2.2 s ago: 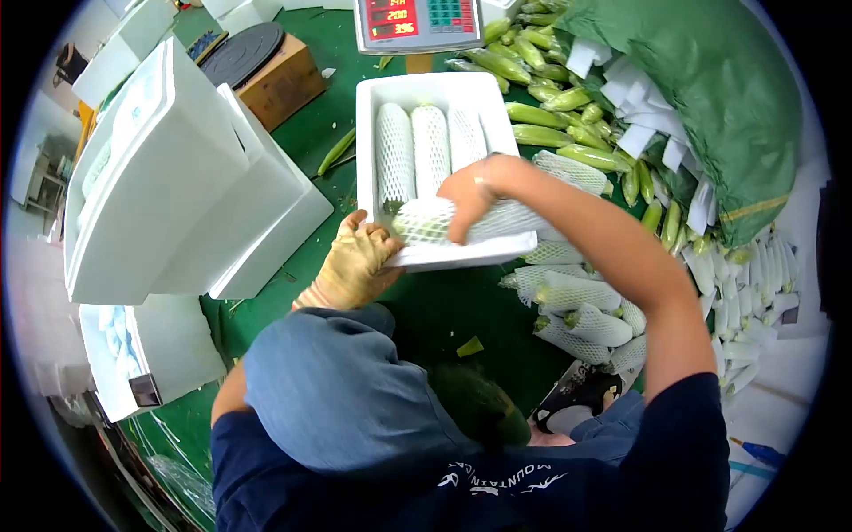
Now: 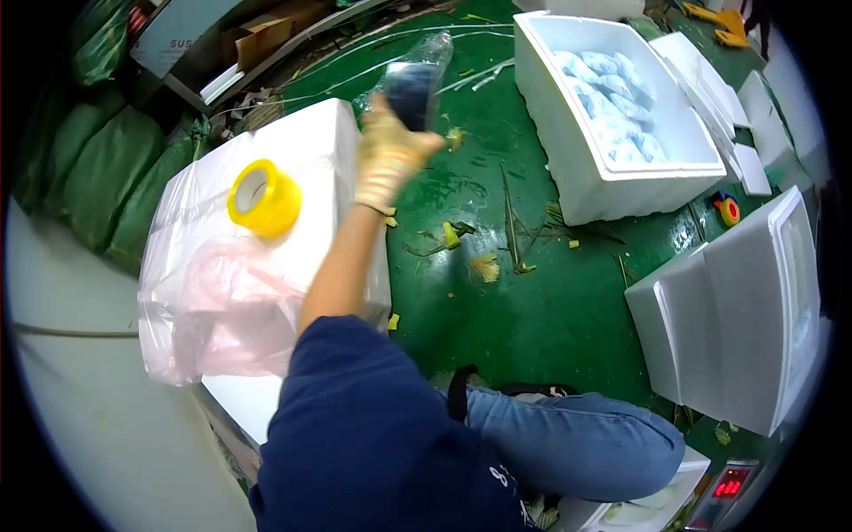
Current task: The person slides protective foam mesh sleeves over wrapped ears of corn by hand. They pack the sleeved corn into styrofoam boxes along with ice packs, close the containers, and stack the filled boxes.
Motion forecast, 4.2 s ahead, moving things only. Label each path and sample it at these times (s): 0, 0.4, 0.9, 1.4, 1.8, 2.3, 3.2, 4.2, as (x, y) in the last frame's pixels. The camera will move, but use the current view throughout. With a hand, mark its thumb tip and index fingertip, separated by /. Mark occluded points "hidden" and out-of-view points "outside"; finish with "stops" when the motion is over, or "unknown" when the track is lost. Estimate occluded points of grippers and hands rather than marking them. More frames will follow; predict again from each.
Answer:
smartphone: (410, 93) (296, 123) (649, 262) outside (684, 475) (651, 451) (600, 297) (528, 321)
ice pack: hidden hidden hidden hidden hidden hidden (647, 140) (654, 514)
left hand: (433, 140)/(383, 103) (320, 135)/(300, 138) (608, 297)/(636, 227) (654, 518)/(701, 446) (661, 499)/(704, 451) (644, 474)/(656, 443) (636, 257)/(625, 267) (547, 327)/(537, 333)
right hand: outside/(606, 531) (622, 528)/(621, 527) (625, 529)/(624, 530) (582, 511)/(611, 514) (589, 507)/(600, 516) (566, 502)/(581, 497) (622, 147)/(641, 138) (636, 525)/(670, 517)

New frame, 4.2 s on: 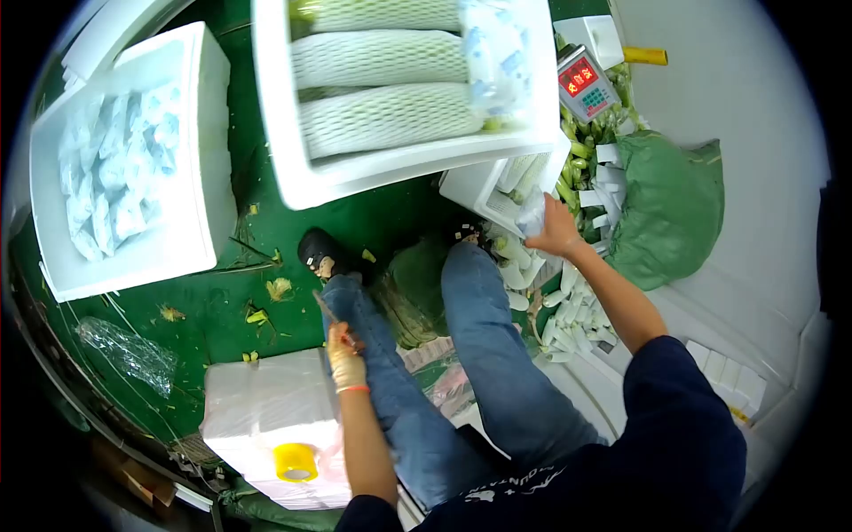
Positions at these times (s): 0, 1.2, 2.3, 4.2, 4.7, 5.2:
smartphone: (329, 317) (349, 527) hidden hidden hidden hidden
ice pack: (532, 215) hidden hidden hidden (508, 198) (508, 198)
left hand: (338, 324)/(341, 331) outside/(381, 527) unknown
right hand: (529, 243)/(548, 194) (513, 308)/(520, 301) unknown

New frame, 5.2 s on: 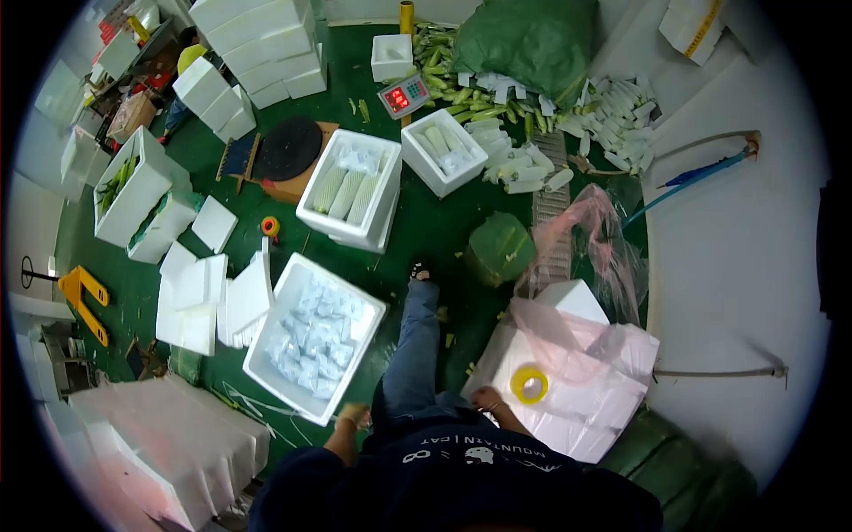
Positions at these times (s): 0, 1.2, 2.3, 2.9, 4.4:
small white foam box: (443, 152) (444, 152) (348, 143) (307, 208) (304, 194)
left hand: (364, 406)/(367, 411) (444, 189)/(438, 196) (271, 212)/(261, 211) (332, 253)/(328, 261) (375, 250)/(366, 252)
right hand: (474, 394)/(472, 399) (445, 119)/(441, 120) (387, 118)/(388, 113) (406, 159)/(408, 161) (382, 171)/(376, 176)

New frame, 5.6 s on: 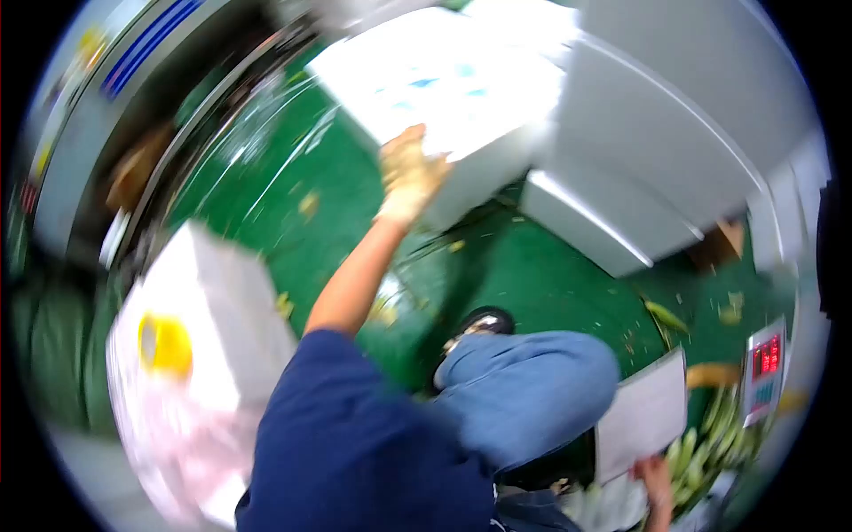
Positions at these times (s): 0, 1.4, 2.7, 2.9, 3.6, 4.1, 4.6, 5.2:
large foam box of ice packs: (439, 106) hidden (390, 243) (390, 243) hidden hidden hidden hidden
corn in foam mesh sleeve: hidden hidden hidden hidden outside (629, 501) (622, 520) outside
left hand: (442, 153)/(425, 128) (494, 372)/(505, 348) (563, 525)/(576, 525) (596, 488)/(599, 490) (663, 494)/(671, 498) (604, 498)/(625, 490) outside/(609, 524) outside/(590, 527)
right hand: (642, 459)/(637, 467) outside outside unknown

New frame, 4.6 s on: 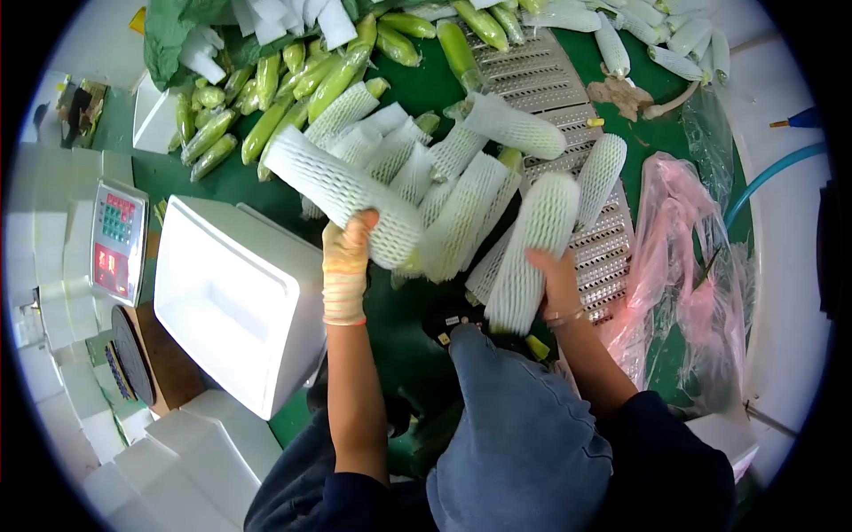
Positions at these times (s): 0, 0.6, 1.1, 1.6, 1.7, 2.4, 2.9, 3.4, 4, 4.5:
corn in foam mesh sleeve: (343, 197) (410, 198) (319, 239) (208, 310) (206, 295) (232, 315) (232, 315) (232, 315) (232, 315) hidden
corn in foam mesh sleeve: (532, 253) (517, 270) (445, 221) (219, 287) (223, 278) (239, 285) (239, 285) (239, 285) (239, 285) hidden
corn in foam mesh sleeve: hidden (340, 171) (340, 171) (340, 171) (340, 171) (351, 157) (378, 223) (400, 122) (240, 228) (206, 306)
corn in foam mesh sleeve: hidden hidden hidden (464, 143) (464, 143) (464, 143) (472, 138) (430, 156) (377, 171) (221, 263)
corn in foam mesh sleeve: hidden hidden hidden (399, 153) (399, 153) (399, 153) (399, 153) (412, 134) (331, 155) (245, 290)
corn in foam mesh sleeve: (514, 126) (514, 126) (514, 126) (514, 126) (514, 126) (521, 128) (559, 229) stops
left hand: (373, 216)/(369, 204) (426, 262)/(397, 225) (334, 346)/(319, 290) (206, 313)/(211, 311) (217, 310)/(197, 309) (352, 187)/(322, 175) (393, 238)/(373, 221) (405, 136)/(399, 132) (238, 290)/(244, 252) (191, 296)/(186, 307)
right hand: (521, 254)/(520, 230) (498, 281)/(503, 256) (424, 289)/(404, 221) (197, 307)/(209, 274) (203, 287)/(190, 254) (518, 150)/(527, 122) (476, 147)/(509, 133) (424, 133)/(424, 132) (346, 165)/(325, 156) (172, 273)/(170, 238)

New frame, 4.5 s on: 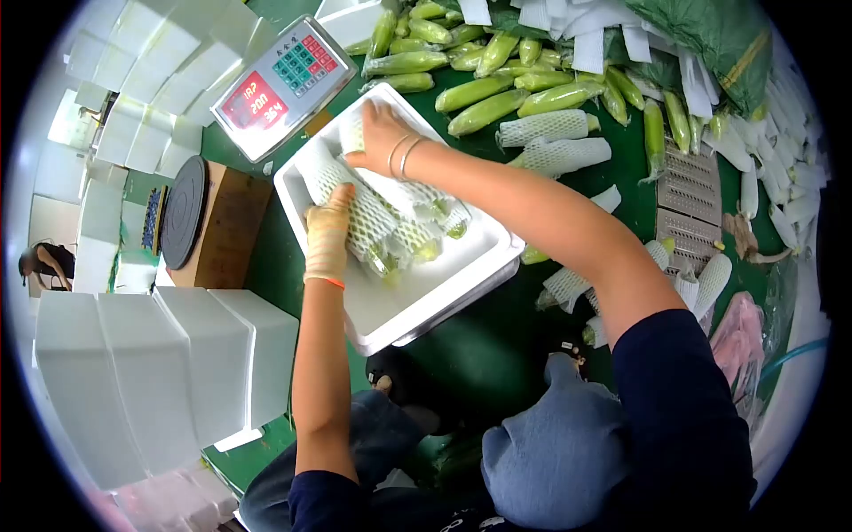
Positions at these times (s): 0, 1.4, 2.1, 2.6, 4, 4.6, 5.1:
ice pack: hidden hidden hidden hidden hidden outside (315, 515)
corn in foam mesh sleeve: (393, 219) (380, 202) stops
corn in foam mesh sleeve: (559, 157) (559, 157) (628, 172) (684, 217) hidden hidden hidden
corn in foam mesh sleeve: hidden (575, 236) (577, 227) (596, 223) (421, 277) (421, 273) (421, 269)
corn in foam mesh sleeve: (546, 128) (630, 165) (680, 210) hidden hidden hidden hidden
left hand: (348, 190)/(323, 197) (369, 246)/(363, 220) (571, 273)/(583, 235) (599, 280)/(587, 242) (301, 352)/(298, 335) outside (325, 514)/(312, 519)
right hand: (350, 153)/(367, 120) (634, 186)/(653, 172) (636, 214)/(645, 183) (695, 288)/(715, 258) (442, 269)/(430, 245) (574, 264)/(578, 259) (623, 327)/(627, 321)

